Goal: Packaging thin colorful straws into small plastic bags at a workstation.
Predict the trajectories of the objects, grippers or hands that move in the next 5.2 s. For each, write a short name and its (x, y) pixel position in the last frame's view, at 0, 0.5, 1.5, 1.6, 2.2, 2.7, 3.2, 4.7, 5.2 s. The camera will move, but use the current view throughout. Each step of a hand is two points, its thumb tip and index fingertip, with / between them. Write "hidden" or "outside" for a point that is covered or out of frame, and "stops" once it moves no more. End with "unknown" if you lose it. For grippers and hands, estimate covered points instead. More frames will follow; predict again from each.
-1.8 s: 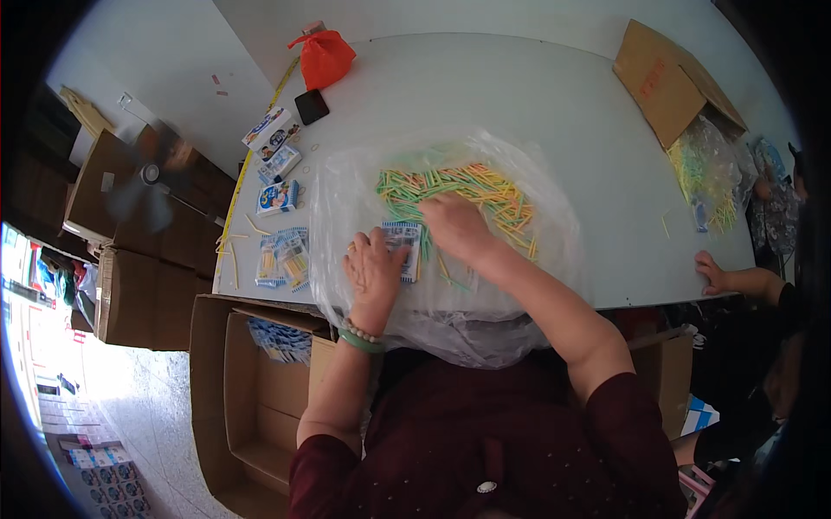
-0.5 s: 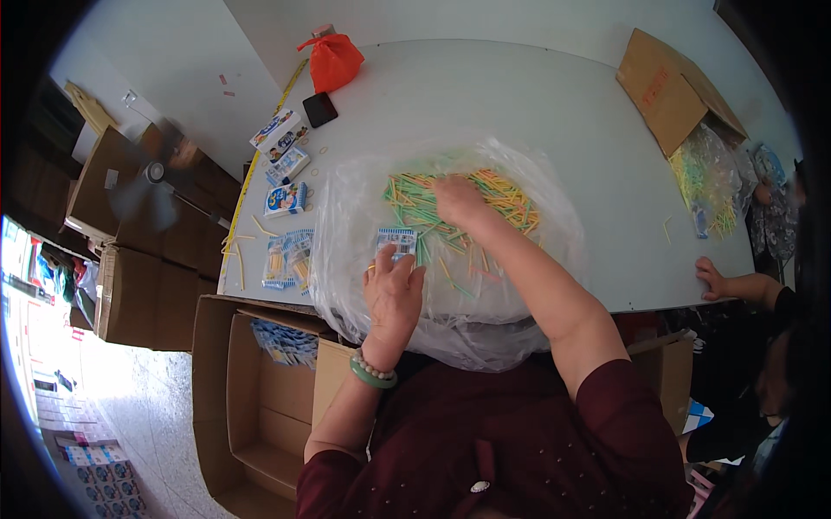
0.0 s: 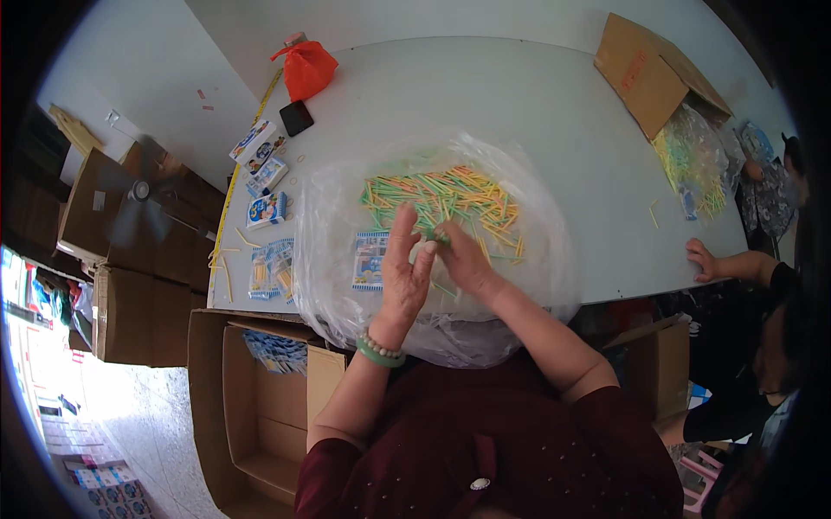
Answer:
small blue-and-clear plastic bag: (371, 259) (371, 259) (371, 259) (371, 259) (377, 261) (377, 243) (397, 251) (448, 263) (456, 275)
bunch of mostly green straws: (438, 236) (446, 258) (445, 253) (463, 247) (446, 255) hidden hidden hidden (493, 248)
left hand: (426, 238)/(417, 213) (438, 254)/(431, 229) (417, 253)/(415, 250) (390, 252)/(378, 247) (366, 257)/(353, 269) (355, 242)/(353, 254) (398, 253)/(400, 248) (425, 261)/(429, 259) (431, 270)/(421, 275)
right hand: (434, 245)/(437, 235) (438, 257)/(439, 247) (444, 262)/(437, 243) (451, 255)/(450, 241) (442, 258)/(444, 252) (436, 245)/(432, 235) (420, 251)/(428, 252) (461, 262)/(460, 259) (497, 221)/(487, 218)

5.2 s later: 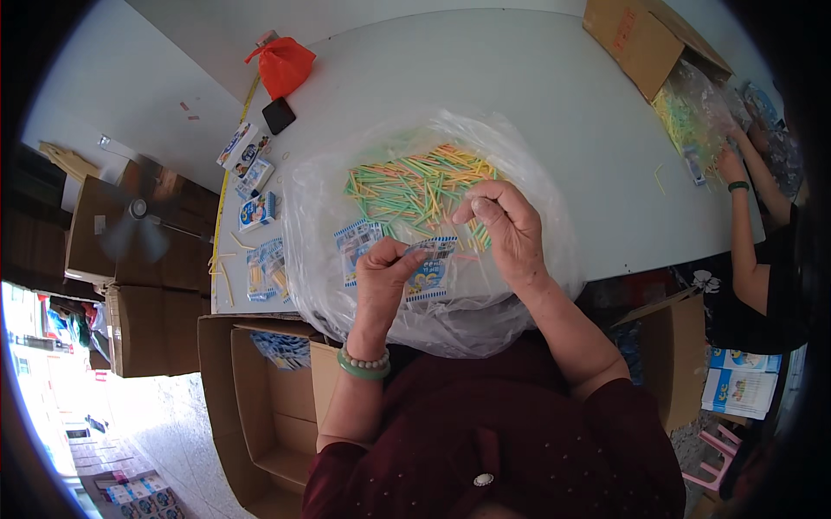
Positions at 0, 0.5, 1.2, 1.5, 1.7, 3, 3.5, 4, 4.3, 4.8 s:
small blue-and-clear plastic bag: (428, 267) (440, 255) (465, 260) (465, 265) (467, 267) (440, 253) (428, 252) (275, 268) (278, 259) (273, 261)
bunch of mostly green straws: (476, 231) (457, 236) (473, 247) (478, 247) (480, 245) (443, 259) hidden hidden hidden hidden
left hand: (420, 257)/(409, 264) (443, 256)/(422, 266) (464, 267)/(452, 266) (465, 270)/(454, 270) (468, 271)/(458, 271) (438, 253)/(433, 258) (429, 253)/(427, 248) (273, 269)/(274, 275) (274, 253)/(270, 256) (289, 265)/(261, 259)
right hand: (477, 202)/(467, 200) (471, 196)/(458, 191) (482, 229)/(479, 222) (486, 212)/(474, 213) (490, 206)/(478, 209) (456, 249)/(450, 241) (437, 251)/(428, 239) (434, 262)/(425, 259) (444, 259)/(437, 256) (449, 258)/(441, 256)

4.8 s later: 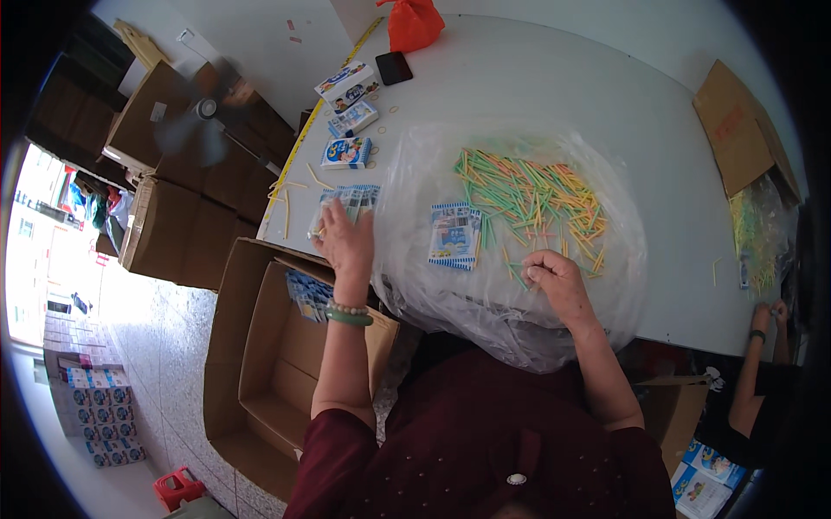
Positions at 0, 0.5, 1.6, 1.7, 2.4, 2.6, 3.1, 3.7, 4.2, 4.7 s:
small blue-and-clear plastic bag: (453, 235) (453, 235) (453, 235) (453, 235) (453, 235) (453, 235) (453, 235) (450, 233) (496, 240) (517, 251)
bunch of mostly yellow and orange straws: hidden hidden hidden hidden (561, 202) (540, 236) (548, 231) (563, 232) (552, 237) (552, 244)
left hand: (362, 218)/(334, 201) (366, 217)/(346, 195) (498, 278)/(494, 270) (498, 278)/(494, 270) (509, 249)/(508, 231) (542, 228)/(542, 198) (453, 230)/(432, 215) (434, 237)/(425, 232) (483, 231)/(493, 223) (508, 240)/(515, 239)
right hand: (531, 271)/(524, 266) (532, 273)/(526, 268) (509, 192)/(509, 179) (508, 192)/(509, 180) (554, 205)/(558, 199) (528, 237)/(527, 225) (536, 234)/(541, 223) (553, 229)/(556, 223) (544, 240)/(549, 230) (550, 241)/(553, 236)

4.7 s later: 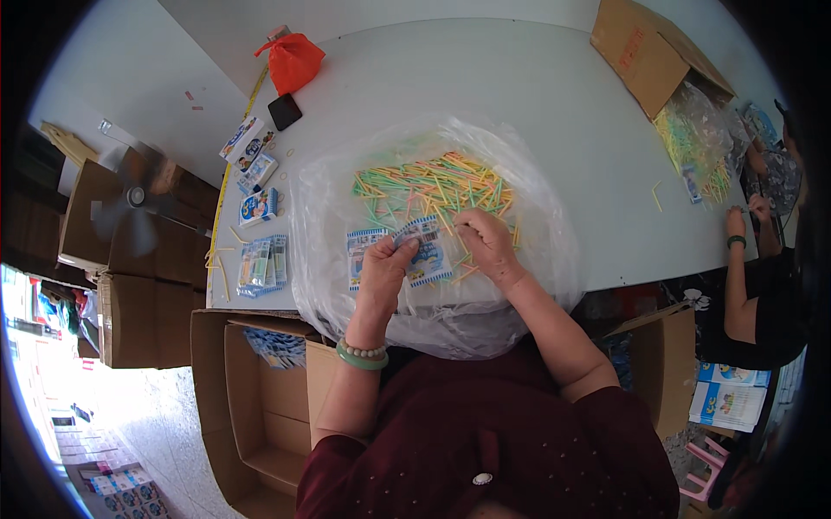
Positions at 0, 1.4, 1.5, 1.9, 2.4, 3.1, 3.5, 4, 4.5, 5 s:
small blue-and-clear plastic bag: (423, 250) (452, 257) (445, 256) (439, 253) (448, 262) (453, 266) (459, 265) (445, 264) (441, 253) (398, 257)
bunch of mostly yellow and orange straws: (464, 231) (474, 219) (485, 219) (487, 224) (455, 239) (470, 248) (466, 257) (453, 249) (442, 255) hidden
left hand: (415, 242)/(421, 239) (454, 261)/(449, 265) (446, 255)/(444, 260) (434, 261)/(422, 272) (451, 270)/(444, 272) (451, 269)/(449, 264) (457, 275)/(457, 265) (431, 253)/(443, 242) (430, 261)/(430, 259) (397, 257)/(393, 255)
right hand: (462, 229)/(462, 223) (494, 187)/(487, 193) (499, 195)/(493, 200) (485, 200)/(485, 206) (461, 210)/(463, 215) (484, 236)/(482, 238) (465, 226)/(459, 230) (457, 256)/(448, 233) (454, 248)/(452, 245) (410, 265)/(404, 256)

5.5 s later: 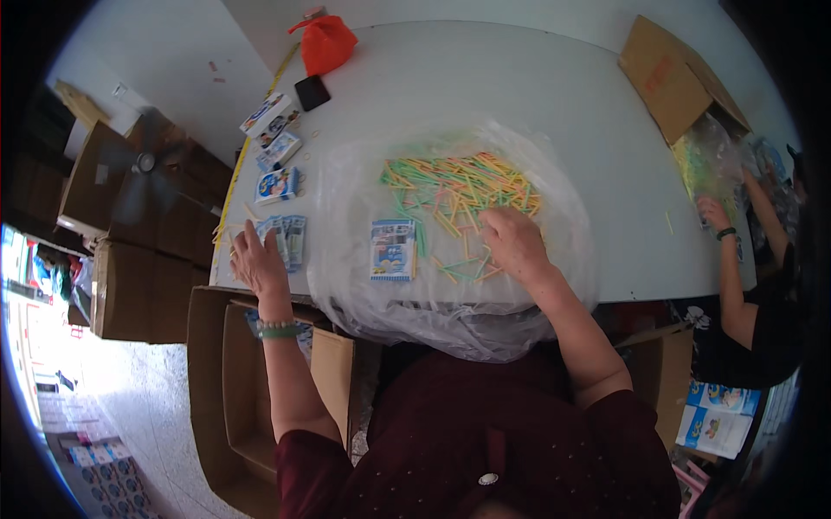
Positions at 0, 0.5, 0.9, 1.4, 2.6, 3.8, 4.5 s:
small blue-and-clear plastic bag: (393, 249) (393, 249) (393, 249) (393, 249) (393, 249) (375, 236) (452, 263)
bunch of mixed-color straws: hidden hidden (495, 164) hidden hidden (445, 255) (511, 226)
left hand: (270, 232)/(256, 224) (475, 276)/(475, 271) (453, 253)/(452, 246) (463, 245)/(458, 223) (463, 249)/(455, 223) (361, 235)/(358, 232) (448, 251)/(433, 265)
right hand: (485, 232)/(483, 226) (486, 180)/(488, 171) (496, 173)/(503, 168) (445, 256)/(446, 249) (440, 261)/(441, 241) (443, 258)/(441, 251) (512, 200)/(506, 199)

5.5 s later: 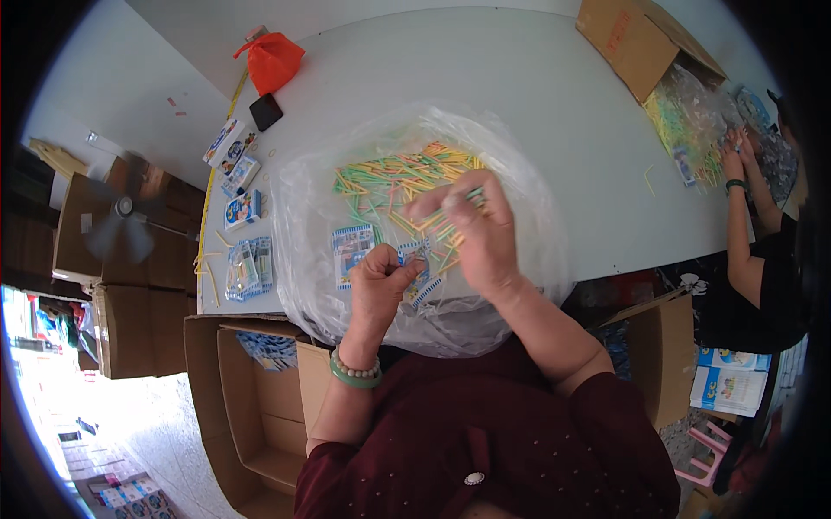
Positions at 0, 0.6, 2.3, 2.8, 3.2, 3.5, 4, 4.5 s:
small blue-and-clear plastic bag: (418, 271) (436, 284) (423, 256) (412, 253) (365, 263) (247, 261) stops
bunch of mixed-color straws: (467, 208) (455, 230) (428, 251) hidden hidden hidden hidden hidden
left hand: (420, 263)/(401, 276) (437, 269)/(421, 274) (417, 252)/(430, 246) (414, 256)/(415, 238) (356, 251)/(354, 244) (260, 248)/(253, 245) (377, 239)/(371, 223) (394, 199)/(400, 191)
right hand: (445, 201)/(447, 201) (445, 222)/(448, 220) (436, 258)/(428, 237) (433, 257)/(432, 251) (389, 281)/(384, 271) (432, 245)/(429, 239) (454, 183)/(455, 165) (405, 172)/(403, 152)

